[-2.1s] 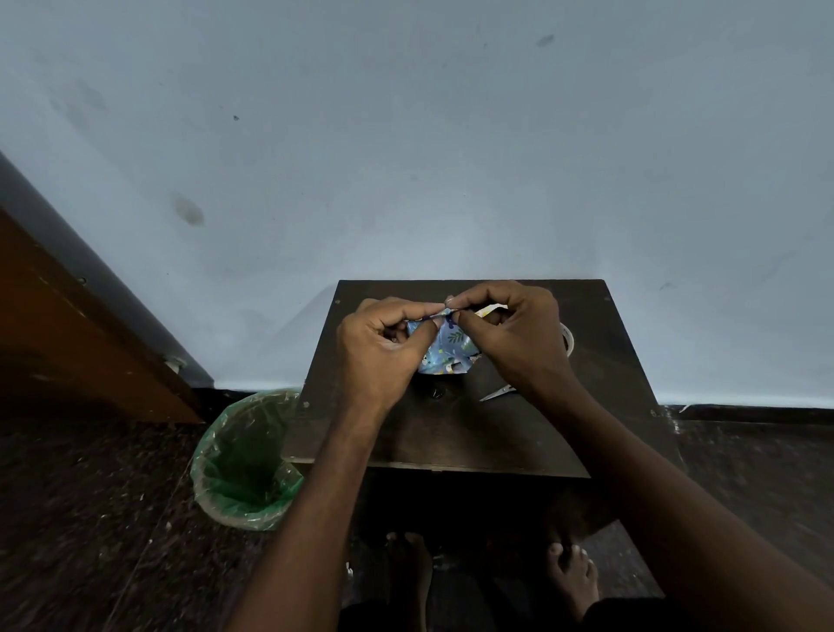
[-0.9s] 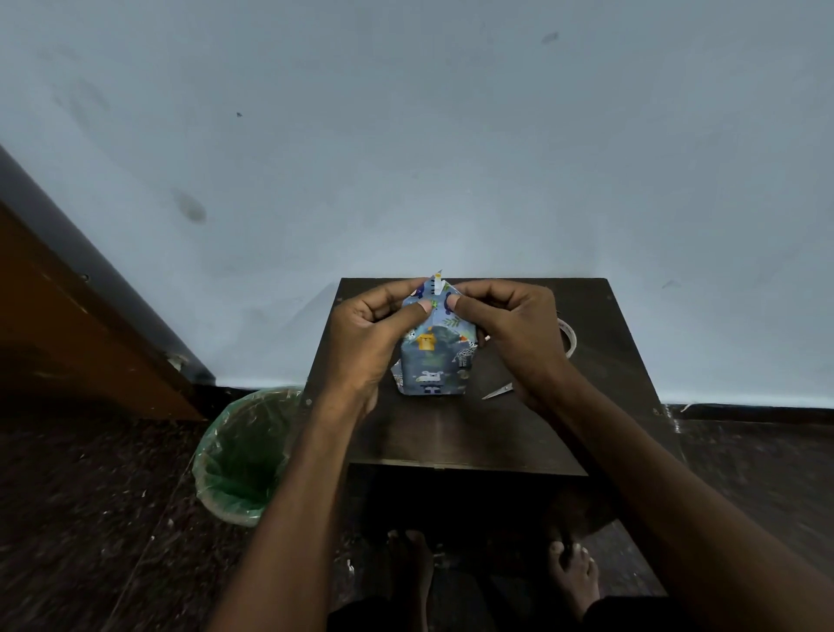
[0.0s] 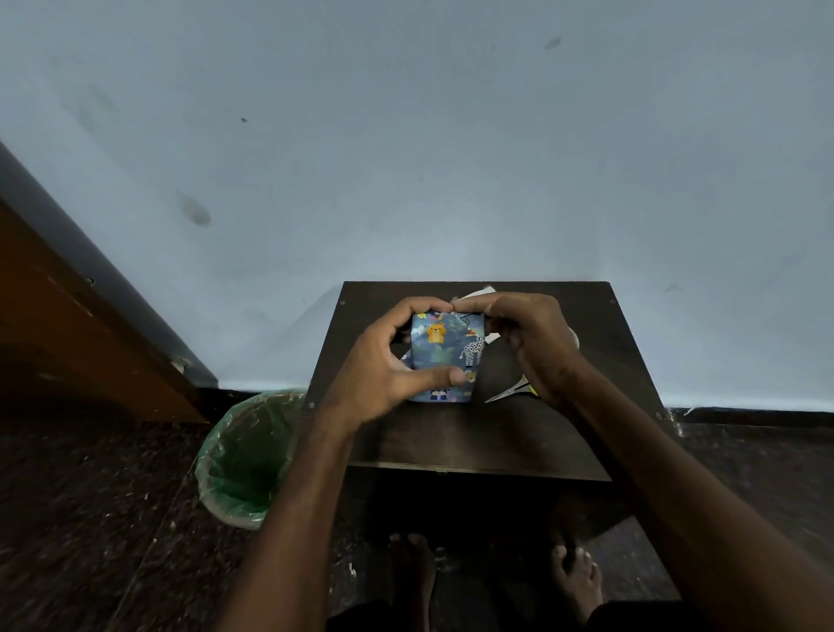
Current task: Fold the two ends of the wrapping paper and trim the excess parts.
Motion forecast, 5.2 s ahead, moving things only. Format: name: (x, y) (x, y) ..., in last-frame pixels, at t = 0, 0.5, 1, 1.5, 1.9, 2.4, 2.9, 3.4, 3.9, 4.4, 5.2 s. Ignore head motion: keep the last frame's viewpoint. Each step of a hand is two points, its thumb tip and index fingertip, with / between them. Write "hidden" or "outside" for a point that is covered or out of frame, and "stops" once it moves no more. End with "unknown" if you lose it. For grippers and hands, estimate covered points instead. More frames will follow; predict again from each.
box wrapped in blue patterned paper: (444, 352) (435, 325) (476, 366) (478, 372) (452, 333) (452, 334) (437, 330) (412, 324) (407, 325) (397, 327) (440, 320)
left hand: (463, 366)/(446, 319) (449, 310)/(425, 285) (440, 305)/(458, 297) (478, 313)/(470, 306) (456, 302)/(441, 280) (449, 304)/(439, 279) (432, 295)/(419, 277) (379, 280)/(368, 275) (371, 282)/(362, 281) (335, 292)/(340, 302) (450, 299)/(430, 277)
right hand: (492, 310)/(461, 306) (454, 313)/(460, 277) (483, 285)/(468, 288) (504, 278)/(492, 308) (474, 288)/(459, 280) (493, 267)/(450, 282) (469, 343)/(436, 353) (461, 376)/(450, 364) (449, 373)/(443, 357) (433, 363)/(440, 333) (471, 294)/(475, 254)

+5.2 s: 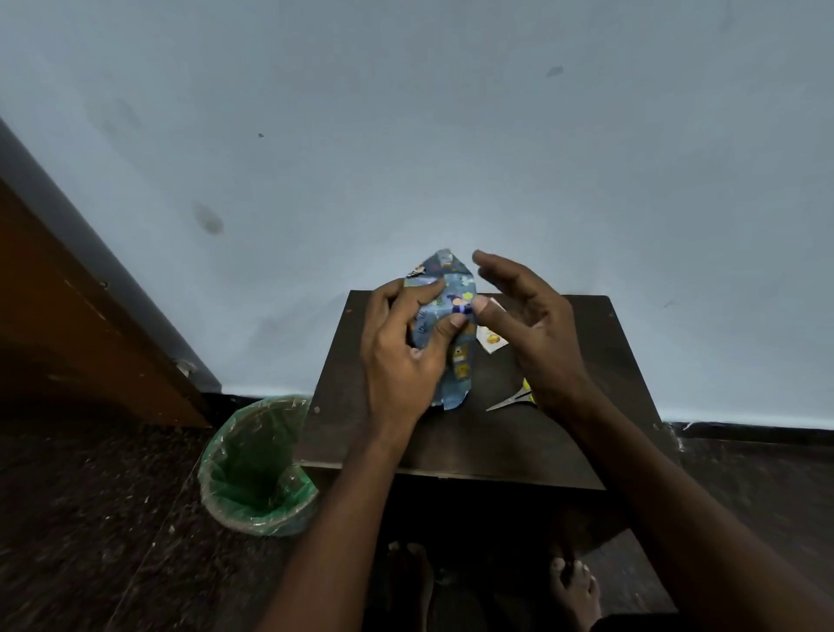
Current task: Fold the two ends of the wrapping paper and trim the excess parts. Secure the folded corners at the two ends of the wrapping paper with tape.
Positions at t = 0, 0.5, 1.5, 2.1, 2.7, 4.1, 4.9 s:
box wrapped in blue patterned paper: (446, 328) (455, 350) (454, 361) (464, 390) (418, 327) (439, 358) (440, 372)
left hand: (456, 309)/(436, 287) (446, 308)/(446, 293) (453, 318)/(443, 305) (438, 327)/(437, 342) (386, 358)/(409, 356) (462, 386)/(406, 340) (447, 379)/(416, 354)
right hand: (476, 304)/(480, 266) (477, 310)/(470, 305) (469, 310)/(462, 306) (467, 383)/(447, 321) (428, 387)/(434, 331) (459, 412)/(427, 340) (451, 390)/(461, 352)

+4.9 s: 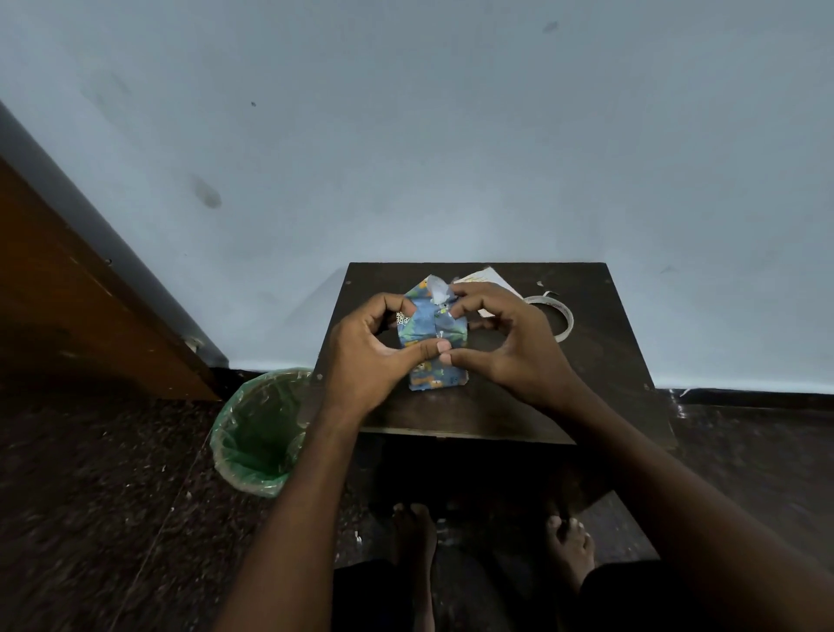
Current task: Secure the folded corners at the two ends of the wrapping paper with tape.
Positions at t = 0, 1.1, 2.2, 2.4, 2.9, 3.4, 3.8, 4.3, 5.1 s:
left hand: (443, 342)/(412, 319) (437, 335)/(420, 298) (452, 340)/(422, 296) (447, 336)/(419, 310) (443, 338)/(415, 316) (424, 335)/(404, 308) (427, 335)/(410, 310) (435, 326)/(420, 313) (427, 318)/(420, 307)
right hand: (446, 352)/(455, 316) (452, 324)/(464, 324) (457, 300)/(458, 293) (454, 303)/(450, 297) (461, 305)/(446, 302) (465, 301)/(458, 301) (465, 299)/(459, 300) (458, 304)/(445, 285) (439, 317)/(451, 313)

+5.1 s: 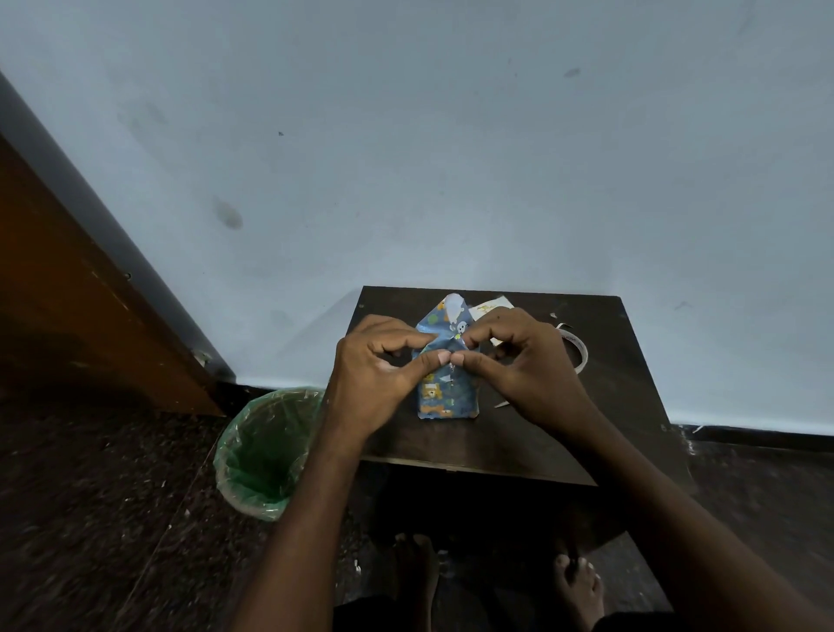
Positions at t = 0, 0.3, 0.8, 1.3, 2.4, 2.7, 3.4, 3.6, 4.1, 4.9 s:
box wrapped in blue patterned paper: (447, 361) (450, 360) (447, 361) (447, 363) (448, 377) (448, 378) (447, 378) (448, 380) (449, 374) (461, 389)
left hand: (443, 351)/(435, 338) (443, 340)/(439, 326) (443, 344)/(435, 330) (447, 346)/(432, 321) (440, 341)/(436, 327) (441, 338)/(437, 324) (431, 345)/(443, 332) (434, 348)/(445, 337) (446, 359)/(437, 346) (462, 333)/(470, 328)
right hand: (455, 350)/(467, 346) (461, 344)/(466, 335) (452, 345)/(462, 325) (460, 340)/(462, 330) (460, 335)/(452, 327) (463, 336)/(456, 329) (473, 345)/(453, 336) (474, 351)/(456, 338) (472, 370)/(463, 351) (471, 369)/(478, 364)

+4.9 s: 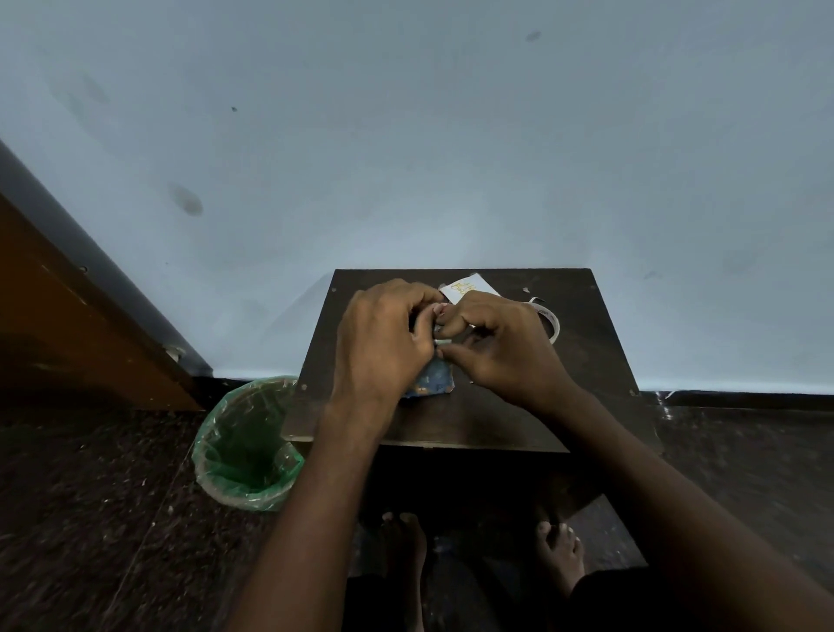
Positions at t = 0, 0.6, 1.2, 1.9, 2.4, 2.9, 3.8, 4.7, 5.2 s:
roll of clear tape: (540, 322) (519, 319) (494, 292) (471, 303) (467, 316) (489, 362) (472, 346) (470, 350) (481, 355)
left hand: (431, 308)/(439, 303) (429, 308)/(456, 303) (441, 306)/(456, 290) (453, 308)/(457, 303) (437, 306)/(451, 306) (450, 303)/(451, 308) (461, 300)/(461, 297) (440, 290)/(448, 294) (470, 318)/(463, 302)
right hand: (443, 345)/(448, 339) (512, 340)/(521, 355) (506, 301)/(501, 302) (477, 318)/(474, 302) (479, 322)/(463, 305) (479, 321)/(474, 327) (475, 303)/(471, 314) (474, 327)/(473, 329) (493, 337)/(480, 333)

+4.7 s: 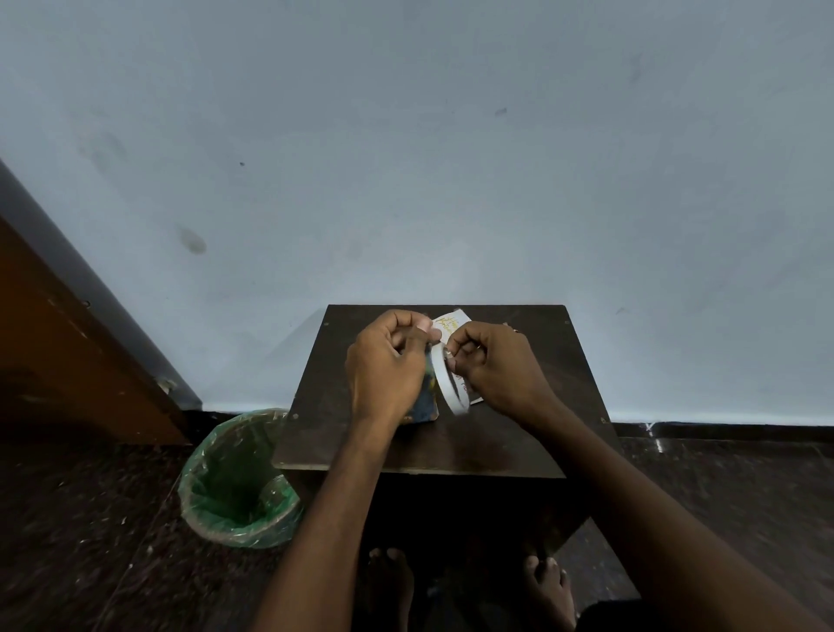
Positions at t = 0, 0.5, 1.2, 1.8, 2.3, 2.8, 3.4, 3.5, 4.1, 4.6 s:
yellow-handled scissors: (477, 400) (477, 400) (479, 400) (480, 400) (492, 401) (495, 365) (496, 371) (494, 371) (486, 366) (492, 389)
left hand: (422, 325)/(430, 329) (449, 350)/(443, 336) (444, 336)/(435, 329) (447, 350)/(442, 337) (446, 348)/(441, 335) (446, 348)/(441, 335) (446, 351)/(441, 335) (446, 352)/(442, 334) (446, 349)/(440, 328) (445, 348)/(430, 308)
right hand: (454, 359)/(453, 361) (472, 368)/(459, 364) (471, 371)/(454, 369) (501, 389)/(488, 389) (518, 385)/(503, 385) (512, 357)/(487, 359) (501, 375)/(479, 352) (494, 374)/(473, 350) (486, 365)/(468, 347) (507, 379)/(501, 374)

